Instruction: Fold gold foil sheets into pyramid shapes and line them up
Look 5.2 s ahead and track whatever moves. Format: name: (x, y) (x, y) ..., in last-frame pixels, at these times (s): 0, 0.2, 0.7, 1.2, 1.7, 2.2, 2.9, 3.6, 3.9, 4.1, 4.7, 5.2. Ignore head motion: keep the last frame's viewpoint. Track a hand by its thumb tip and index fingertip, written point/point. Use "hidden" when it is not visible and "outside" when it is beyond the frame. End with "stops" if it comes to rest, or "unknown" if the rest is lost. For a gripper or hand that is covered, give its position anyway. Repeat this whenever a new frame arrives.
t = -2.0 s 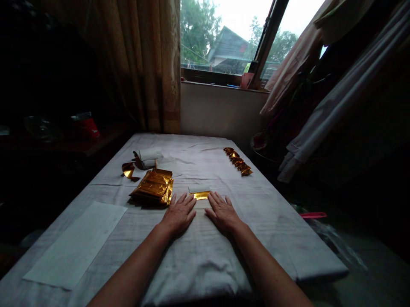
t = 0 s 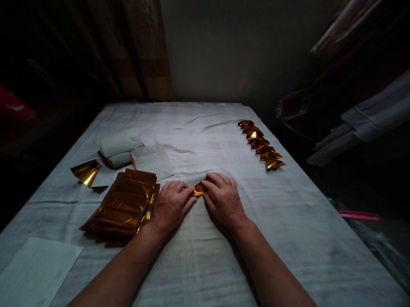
folded gold foil sheet with white backing: (199, 188) (198, 187) (197, 188) (197, 190) (196, 193) (195, 193) (193, 195) (190, 195) (191, 196) (195, 197) (201, 195) (202, 199)
left hand: (194, 197)/(194, 192) (194, 196)/(194, 193) (191, 194)/(191, 197) (189, 194)/(189, 197) (189, 194)/(188, 197) (188, 195)/(188, 196) (185, 194)/(188, 194) (184, 195)/(188, 194) (185, 194)/(189, 193) (186, 195)/(192, 194) (184, 193)/(190, 193) (189, 200)/(192, 201)
right hand: (206, 191)/(200, 183) (200, 197)/(197, 193) (197, 198)/(192, 200) (197, 200)/(195, 202) (197, 201)/(198, 204) (195, 199)/(198, 203) (198, 202)/(199, 204) (194, 194)/(200, 201) (197, 192)/(201, 199) (204, 186)/(207, 195) (214, 186)/(216, 188) (213, 194)/(211, 184)

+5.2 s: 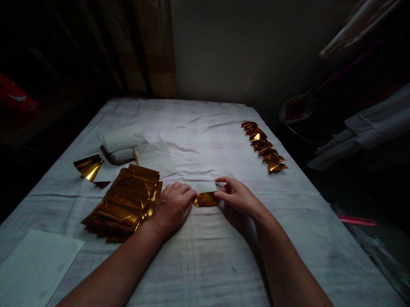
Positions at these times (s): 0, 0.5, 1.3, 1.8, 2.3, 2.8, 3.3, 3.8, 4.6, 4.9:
folded gold foil sheet with white backing: (204, 199) (207, 200) (206, 198) (204, 197) (203, 195) (204, 195) (202, 195) (204, 195) (200, 195) (197, 193)
left hand: (191, 199)/(194, 200) (206, 211)/(206, 204) (201, 202)/(199, 202) (203, 205)/(201, 206) (205, 208)/(208, 202) (205, 208)/(208, 203) (204, 207)/(207, 204) (204, 207)/(207, 203) (192, 200)/(196, 194) (191, 196)/(189, 190)
right hand: (215, 194)/(213, 184) (217, 194)/(213, 174) (217, 203)/(209, 197) (212, 195)/(209, 195) (209, 192)/(212, 194) (209, 193)/(212, 194) (208, 190)/(212, 192) (209, 185)/(213, 191) (209, 202)/(204, 193) (205, 202)/(203, 194)

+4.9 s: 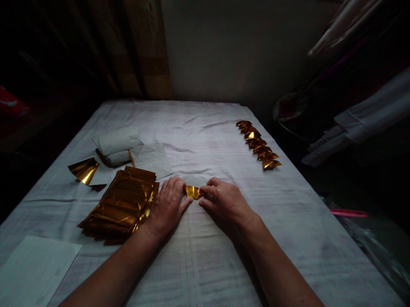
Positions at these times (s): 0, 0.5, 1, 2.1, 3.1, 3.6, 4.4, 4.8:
folded gold foil sheet with white backing: (193, 193) (194, 192) (195, 192) (194, 188) (194, 188) (196, 188) (194, 187) (198, 185)
left hand: (188, 195)/(186, 190) (190, 197)/(189, 191) (192, 196)/(189, 193) (186, 190)/(188, 189) (185, 188)/(184, 189) (185, 189)/(190, 188) (186, 191)/(192, 185) (192, 197)/(199, 187)
right hand: (202, 200)/(200, 193) (197, 198)/(201, 195) (200, 193)/(201, 195) (204, 187)/(205, 189) (204, 186)/(207, 191) (206, 186)/(205, 186) (191, 201)/(195, 180) (195, 199)/(203, 178)

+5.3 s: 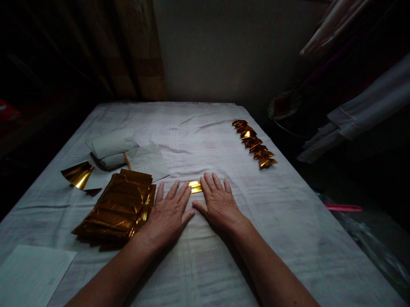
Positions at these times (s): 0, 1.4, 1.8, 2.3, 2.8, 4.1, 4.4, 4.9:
folded gold foil sheet with white backing: (195, 187) (193, 186) (195, 185) (192, 185) (188, 178) (188, 189) stops
left hand: (193, 209)/(193, 190) (187, 214)/(187, 188) (185, 214)/(187, 189) (186, 197)/(187, 185) (186, 191)/(185, 186) (185, 198)/(183, 200) stops
right hand: (193, 201)/(201, 178) (196, 198)/(199, 179) (204, 191)/(204, 186) (204, 188)/(201, 187) (193, 196)/(190, 192) (189, 205)/(187, 206) (192, 198)/(192, 201) (193, 196)/(194, 201)

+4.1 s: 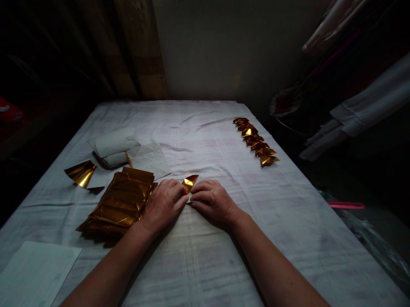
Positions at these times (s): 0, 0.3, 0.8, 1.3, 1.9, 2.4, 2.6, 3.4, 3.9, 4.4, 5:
left hand: (186, 196)/(184, 197) (187, 197)/(185, 197) (188, 198)/(185, 198) (188, 198)/(185, 198) (187, 199)/(185, 198) (185, 199)/(185, 197) (182, 197)/(183, 197) (185, 197)/(183, 194) (193, 202)/(190, 198) (193, 203)/(193, 200) (194, 203)/(192, 195)
right hand: (191, 202)/(188, 203) (193, 195)/(193, 198) (194, 194)/(195, 198) (192, 197)/(193, 197) (205, 189)/(201, 187) (208, 182)/(205, 178) (208, 183)/(203, 179) (215, 187)/(203, 178) (211, 193)/(197, 184) (212, 188)/(199, 184) (214, 195)/(203, 181)

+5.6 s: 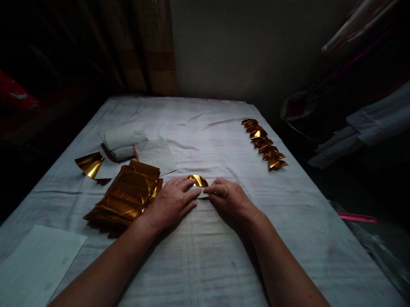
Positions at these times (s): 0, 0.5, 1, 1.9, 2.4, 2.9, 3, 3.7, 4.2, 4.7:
folded gold foil sheet with white backing: (199, 186) (197, 186) (196, 186) (197, 186) (197, 186) (197, 186) (196, 186) (191, 191) (193, 193) (195, 191)
left hand: (196, 201)/(202, 192) (194, 208)/(202, 198) (192, 218)/(204, 195) (192, 219)/(202, 199) (191, 217)/(199, 203) (190, 213)/(194, 206) (188, 206)/(191, 201) (180, 189)/(180, 192) (182, 207)/(191, 193) (187, 200)/(191, 193)
right hand: (209, 195)/(203, 193) (207, 191)/(205, 191) (205, 189)/(204, 190) (206, 188)/(207, 188) (203, 190)/(207, 188) (209, 187)/(205, 180) (208, 188)/(202, 184) (208, 190)/(202, 194) (206, 199)/(200, 195) (206, 201)/(199, 193)

